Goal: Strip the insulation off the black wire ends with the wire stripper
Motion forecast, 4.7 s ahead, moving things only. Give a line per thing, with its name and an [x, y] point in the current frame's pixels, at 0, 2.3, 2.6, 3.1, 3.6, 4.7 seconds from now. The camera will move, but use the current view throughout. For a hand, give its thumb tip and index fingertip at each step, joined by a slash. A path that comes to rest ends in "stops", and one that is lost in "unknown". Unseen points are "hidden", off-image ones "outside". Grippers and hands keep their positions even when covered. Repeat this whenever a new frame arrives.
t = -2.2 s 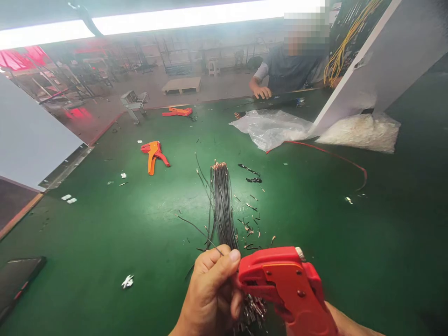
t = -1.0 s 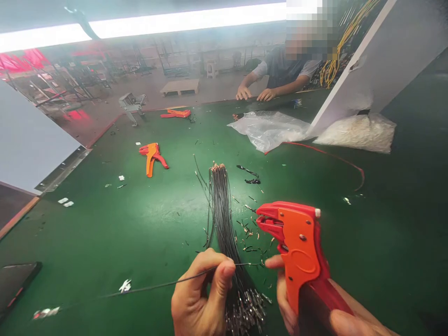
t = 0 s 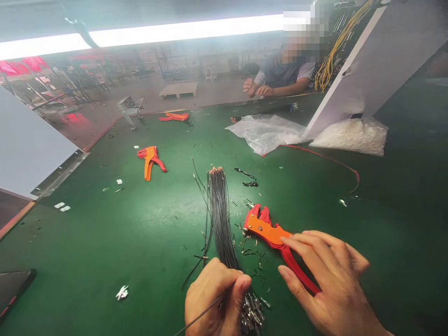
red and orange wire stripper: [278, 239] [281, 237] [281, 237] [281, 237] [284, 234] [271, 275]
single black wire with terminal: [199, 315] [258, 299] [255, 295] [193, 307] [188, 308] [177, 317]
left hand: [242, 280]/[248, 288] [249, 304]/[250, 298] [261, 307]/[256, 297] [226, 276]/[236, 283] [223, 276]/[231, 282] [221, 277]/[231, 287]
right hand: [285, 263]/[282, 243] [276, 282]/[259, 277] [269, 290]/[263, 304] [269, 264]/[268, 229] [292, 249]/[294, 243] outside/[269, 322]

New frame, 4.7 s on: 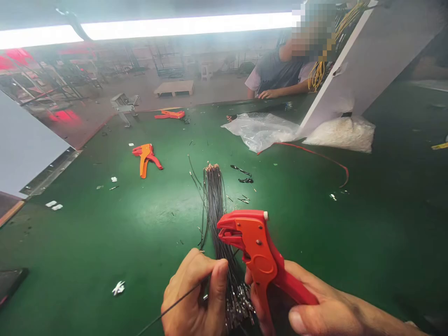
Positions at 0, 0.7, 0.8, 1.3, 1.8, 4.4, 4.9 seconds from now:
red and orange wire stripper: [262, 261] [256, 259] [256, 259] [258, 262] [261, 267] hidden [283, 279]
single black wire with terminal: [174, 305] [180, 315] [177, 316] [195, 318] [204, 322] [181, 246] [177, 250]
left hand: [216, 267]/[225, 276] [224, 274]/[235, 287] [224, 274]/[235, 287] [231, 275]/[241, 296] [235, 277]/[242, 298] [212, 250]/[209, 272] [217, 255]/[219, 264]
right hand: [302, 334]/[262, 306] [293, 321]/[265, 321] [291, 321]/[264, 318] [289, 321]/[272, 321] [286, 314]/[259, 310] unknown

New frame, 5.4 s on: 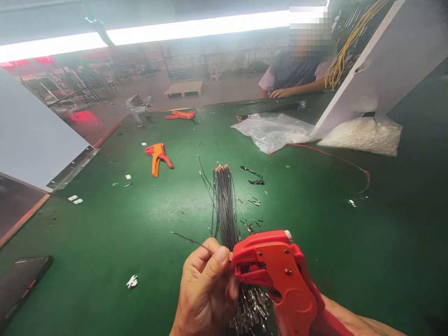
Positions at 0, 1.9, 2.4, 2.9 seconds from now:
single black wire with terminal: [200, 245] [191, 258] [201, 261] [194, 252]
left hand: [225, 246]/[220, 269] [213, 245]/[221, 247] [230, 251]/[233, 260] [226, 251]/[228, 262]

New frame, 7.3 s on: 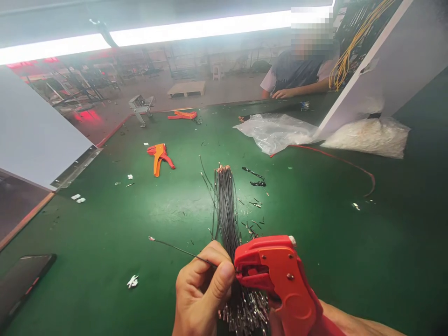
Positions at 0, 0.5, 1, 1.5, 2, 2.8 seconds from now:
single black wire with terminal: [193, 255] [191, 254] [194, 249] [199, 248] [199, 250] [207, 250]

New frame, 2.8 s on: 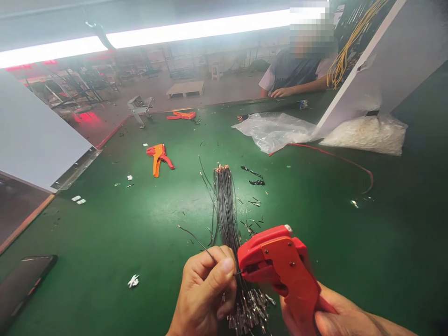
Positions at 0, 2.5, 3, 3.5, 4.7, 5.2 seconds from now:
red and orange wire stripper: [300, 287] [288, 289] [295, 282] [296, 280] [293, 283] [295, 273]
single black wire with terminal: [206, 248] [182, 290] [227, 295] [270, 300] [167, 269] [177, 257]
left hand: [230, 261]/[227, 288] [212, 261]/[223, 265] unknown
right hand: [329, 331]/[299, 335] [276, 276]/[266, 329] outside/[258, 327] outside outside unknown

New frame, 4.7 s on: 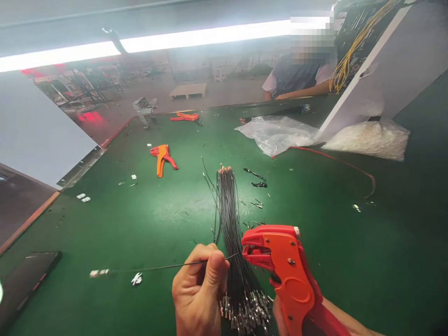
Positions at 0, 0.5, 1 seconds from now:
red and orange wire stripper: [295, 283] [298, 273] [301, 262]
single black wire with terminal: [173, 266] [182, 254] [187, 259]
left hand: [221, 256]/[225, 272] [219, 250]/[225, 274] [230, 258]/[234, 284]

